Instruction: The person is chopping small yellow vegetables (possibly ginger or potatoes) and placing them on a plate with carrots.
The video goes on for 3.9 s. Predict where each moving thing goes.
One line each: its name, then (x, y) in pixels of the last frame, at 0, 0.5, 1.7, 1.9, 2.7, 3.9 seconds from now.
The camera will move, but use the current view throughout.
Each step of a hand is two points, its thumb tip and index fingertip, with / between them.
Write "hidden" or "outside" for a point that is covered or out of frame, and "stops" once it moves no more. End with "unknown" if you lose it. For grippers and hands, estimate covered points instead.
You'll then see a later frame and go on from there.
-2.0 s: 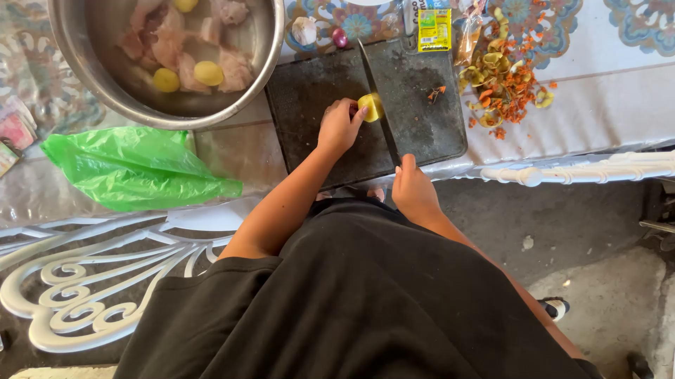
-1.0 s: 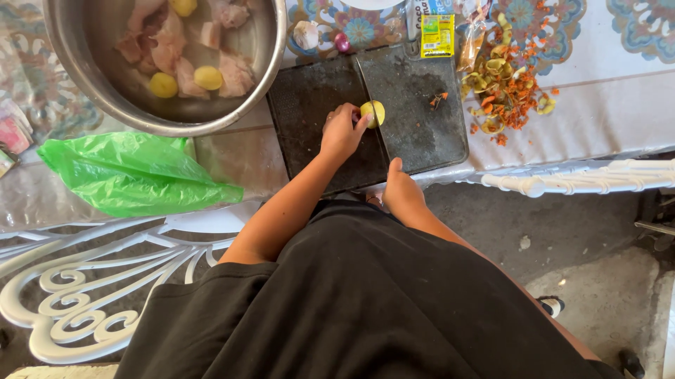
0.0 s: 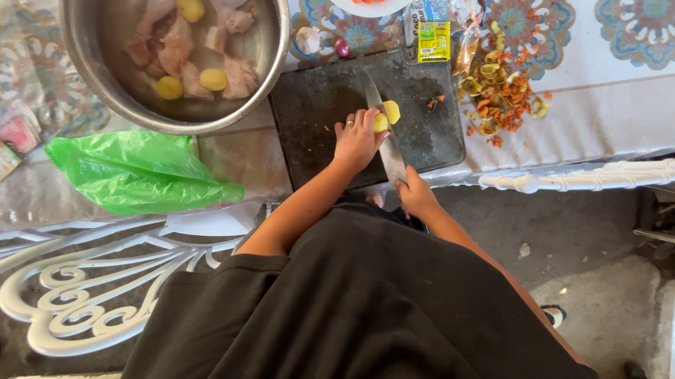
large kitchen knife: (390, 153) (399, 165) (370, 138) (370, 139) (370, 135) (401, 160)
peeled yellow potato: (380, 122) (344, 110) (355, 117) stops
left hand: (387, 134)/(375, 111) (353, 117)/(343, 96) (351, 132)/(350, 112) (352, 133)/(350, 113) (351, 139)/(351, 113) (359, 132)/(346, 114)
right hand: (396, 181)/(400, 179) (414, 200)/(416, 191) (390, 180)/(396, 177) (393, 187)/(398, 180) (390, 178)/(395, 173) (423, 199)/(426, 193)

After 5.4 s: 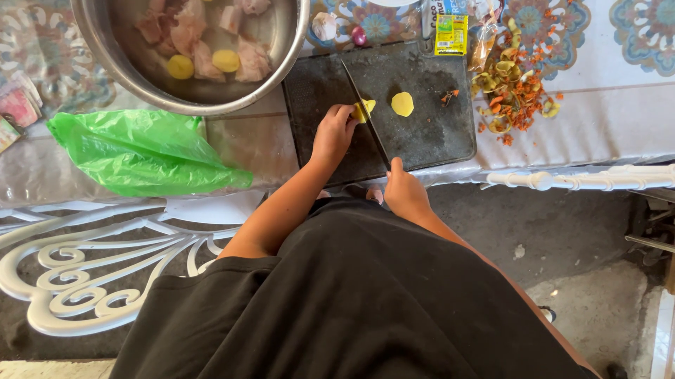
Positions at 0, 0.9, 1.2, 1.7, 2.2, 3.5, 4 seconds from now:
large kitchen knife: (372, 128) (390, 145) (402, 146) (400, 149) (400, 140) (451, 93) (453, 114)
peeled yellow potato: (362, 111) (359, 113) (372, 117) (368, 110) (363, 103) outside outside
left hand: (357, 119)/(353, 107) (371, 130)/(352, 90) (378, 140)/(374, 94) (371, 121)/(369, 112) (360, 70)/(377, 67) outside (412, 117)/(413, 101)
right hand: (387, 173)/(395, 173) (403, 187)/(402, 170) (412, 185)/(406, 178) (410, 185)/(401, 175) (417, 176)/(413, 173) (447, 122)/(446, 120) (447, 148)/(449, 147)

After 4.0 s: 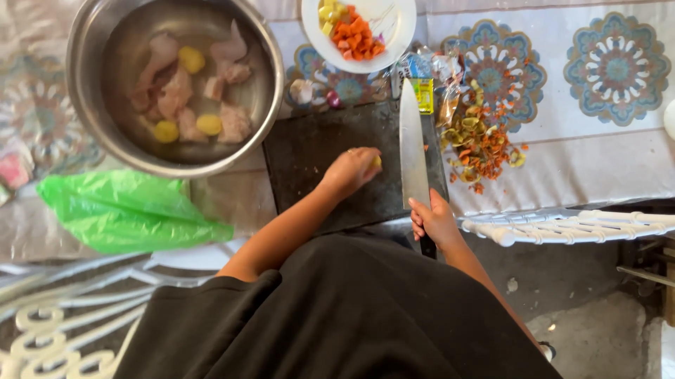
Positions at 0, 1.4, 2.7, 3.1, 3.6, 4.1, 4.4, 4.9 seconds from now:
large kitchen knife: (415, 168) (348, 180) (408, 216) (368, 183) (356, 174) (353, 174) (352, 172) (347, 177)
yellow potato half: (376, 162) (339, 162) (344, 161) (344, 164) (341, 159) stops
left hand: (379, 169)/(379, 155) (335, 173)/(330, 160) (341, 172)/(340, 156) (340, 176)/(342, 154) (341, 171)/(336, 151) (339, 169)/(338, 155) (337, 170)/(337, 155) (333, 172)/(329, 157)
right hand: (411, 200)/(413, 199) (366, 222)/(372, 218) (425, 253)/(430, 253) (385, 225)/(389, 221) (373, 217)/(378, 215) (370, 217)/(377, 216) (369, 212)/(373, 208) (364, 219)/(372, 218)

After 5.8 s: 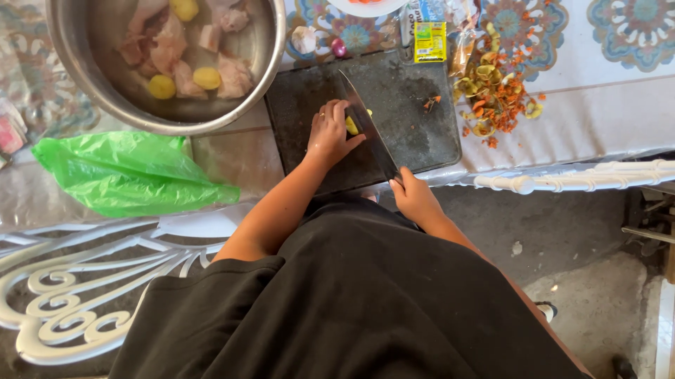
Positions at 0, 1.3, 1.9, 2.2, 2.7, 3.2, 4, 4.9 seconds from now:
large kitchen knife: (374, 139) (432, 146) (470, 135) (544, 136) (577, 153) (514, 107) (433, 86) (342, 113)
yellow potato half: (352, 124) hidden hidden (438, 138) hidden hidden outside outside
peeled yellow potato: (207, 77) (207, 77) (207, 77) (207, 77) (207, 77) (207, 77) (207, 77) (236, 105)
left hand: (361, 138)/(347, 104) (398, 148)/(387, 132) (413, 130)/(405, 125) (442, 123)/(446, 132) (470, 155)/(472, 150) (455, 80)/(454, 84) outside (225, 114)/(225, 102)
right hand: (392, 181)/(400, 181) (441, 191)/(440, 174) (467, 180)/(466, 175) (516, 184)/(517, 184) (541, 200)/(539, 201) (499, 156)/(497, 153) (433, 117)/(431, 112) (361, 151)/(364, 147)

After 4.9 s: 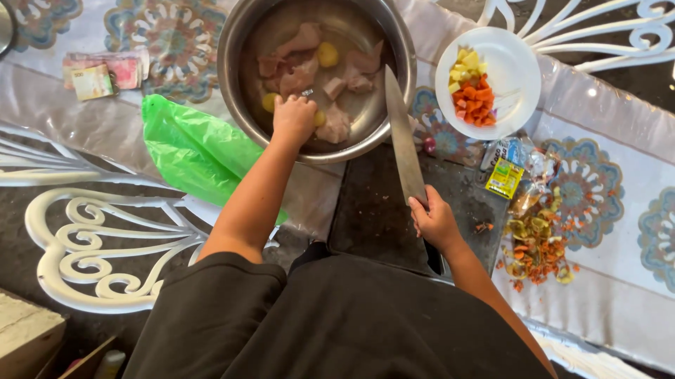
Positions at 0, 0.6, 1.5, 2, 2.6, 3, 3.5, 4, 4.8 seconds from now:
large kitchen knife: (408, 163) (450, 210) (438, 220) (444, 219) (441, 217) (441, 220) (439, 215) (430, 217) (431, 232)
peeled yellow potato: (317, 117) (381, 121) (423, 203) (431, 202) (432, 202) (432, 203) (430, 201) (432, 202) (432, 209)
left hand: (308, 120)/(312, 110) (377, 140)/(373, 120) (427, 208)/(419, 193) (439, 206)/(427, 193) (437, 210)/(427, 192) (439, 209)/(427, 195) (437, 207)/(425, 199) (437, 211)/(428, 193) (437, 223)/(434, 197)
right hand: (410, 201)/(412, 199) (441, 244)/(443, 244) (434, 265)/(440, 263) (438, 263)/(443, 265) (438, 266)/(443, 266) (436, 265)/(442, 267) (433, 259)/(440, 261) (425, 249)/(432, 252) (427, 257)/(426, 255)

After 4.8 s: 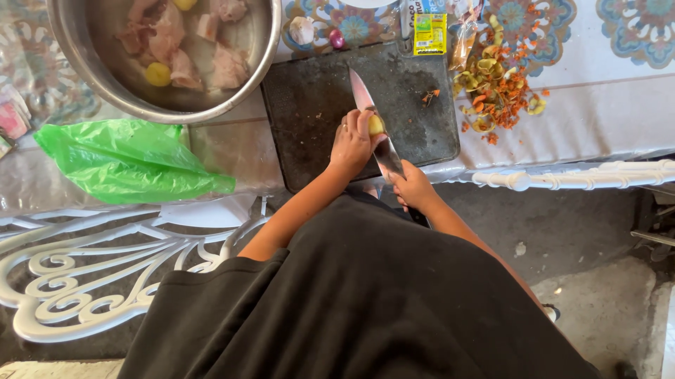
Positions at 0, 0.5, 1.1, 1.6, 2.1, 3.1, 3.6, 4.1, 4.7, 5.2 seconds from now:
large kitchen knife: (384, 147) (413, 142) (419, 137) (409, 140) (371, 135) (377, 140) (381, 149) (398, 168) (420, 152) (405, 132)
peeled yellow potato: (374, 124) (358, 116) (362, 120) (358, 116) (350, 117) (359, 121) hidden hidden (352, 118) (352, 118)
yellow potato half: hidden (372, 127) (373, 96) stops
left hand: (385, 136)/(370, 111) (367, 124)/(353, 102) (378, 95)/(374, 86) (362, 132)/(371, 102) (343, 140)/(346, 114) (351, 128)/(359, 122) (359, 151)/(370, 141) (363, 140)/(360, 131) (352, 141)/(368, 99) (361, 106)/(375, 90)
right hand: (390, 174)/(390, 172) (417, 182)/(415, 177) (420, 174)/(420, 174) (414, 177)/(419, 181) (394, 174)/(401, 171) (400, 176)/(406, 174) (403, 179)/(408, 175) (426, 203)/(431, 201) (433, 195)/(438, 194) (429, 166)/(437, 165)

